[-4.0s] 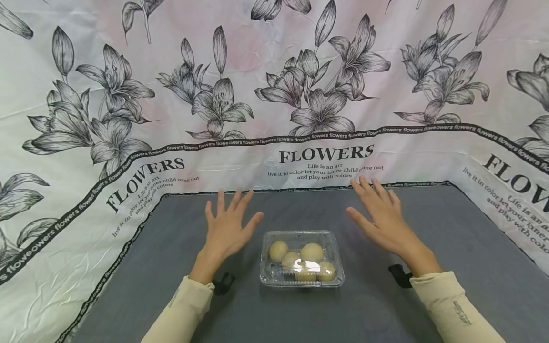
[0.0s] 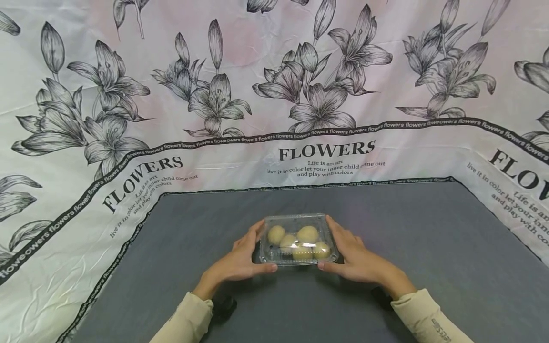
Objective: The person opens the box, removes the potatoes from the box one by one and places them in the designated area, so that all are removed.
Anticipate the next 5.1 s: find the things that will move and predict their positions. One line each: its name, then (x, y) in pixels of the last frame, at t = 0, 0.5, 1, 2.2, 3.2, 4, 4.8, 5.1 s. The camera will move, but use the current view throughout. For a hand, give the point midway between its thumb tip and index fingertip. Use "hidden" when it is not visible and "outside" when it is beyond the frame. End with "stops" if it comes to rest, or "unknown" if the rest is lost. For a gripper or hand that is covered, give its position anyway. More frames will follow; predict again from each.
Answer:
right hand: (325, 238) (323, 238) (324, 239) (327, 239) (328, 236) (325, 225) (325, 215) (326, 211)

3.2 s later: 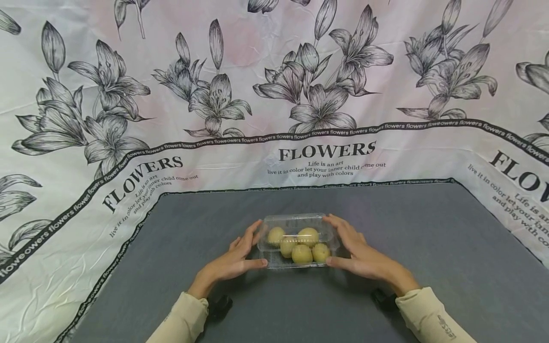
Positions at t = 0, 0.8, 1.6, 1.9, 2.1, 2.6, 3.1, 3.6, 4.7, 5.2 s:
clear plastic clamshell box: (298, 241) (297, 240) (297, 237) (297, 236) (297, 235) (298, 234) stops
right hand: (328, 237) (325, 225) (325, 216) (326, 212) (327, 209) (327, 203) (327, 201) (327, 202) (328, 207) (330, 209)

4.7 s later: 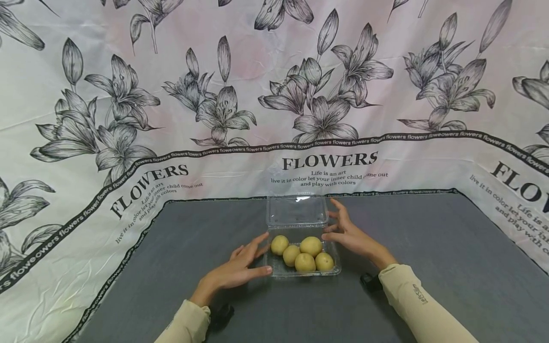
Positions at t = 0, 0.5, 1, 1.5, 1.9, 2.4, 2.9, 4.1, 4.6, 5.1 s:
right hand: (331, 215) (333, 217) (327, 224) (323, 243) (322, 251) (322, 257) (321, 258) (319, 263) (318, 262) (318, 257)

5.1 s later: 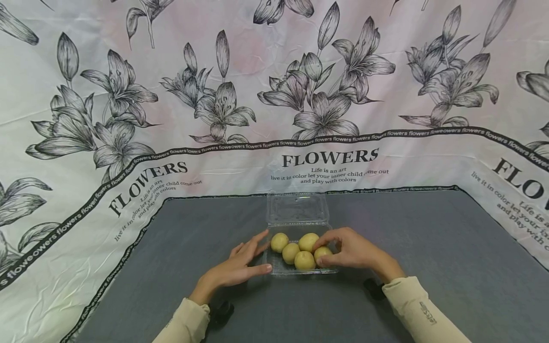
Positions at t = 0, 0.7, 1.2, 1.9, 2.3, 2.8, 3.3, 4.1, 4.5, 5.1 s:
small yellow potato: (323, 256) (323, 255) (323, 254) (326, 245) (333, 239) (343, 234) (350, 235) (354, 241) stops
right hand: (318, 255) (319, 253) (320, 251) (324, 242) (330, 237) (341, 230) (349, 231) (352, 236) (354, 238) (354, 241)

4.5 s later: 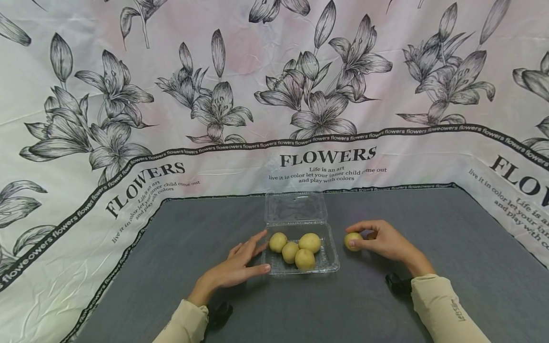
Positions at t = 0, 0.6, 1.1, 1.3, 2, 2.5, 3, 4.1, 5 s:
right hand: (352, 237) (353, 239) (352, 240) (351, 241) (351, 241) (351, 233) (344, 231) (314, 247) (308, 253)

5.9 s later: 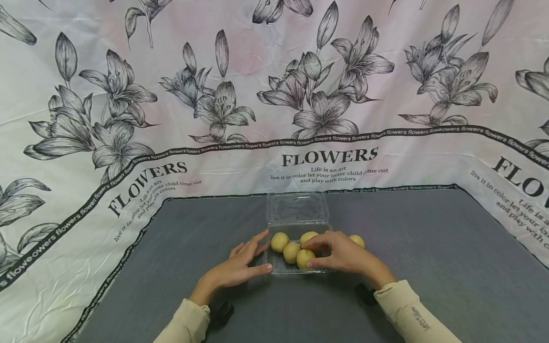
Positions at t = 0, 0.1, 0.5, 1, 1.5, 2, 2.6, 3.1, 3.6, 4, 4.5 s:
small yellow potato: (305, 259) (305, 259) (306, 259) (305, 258) (307, 258) (309, 255) (310, 253) (311, 252) (312, 250) (315, 245) (326, 236)
right hand: (308, 256) (307, 256) (305, 257) (306, 256) (307, 255) (309, 252) (310, 251) (311, 249) (314, 246) (318, 242) (327, 234)

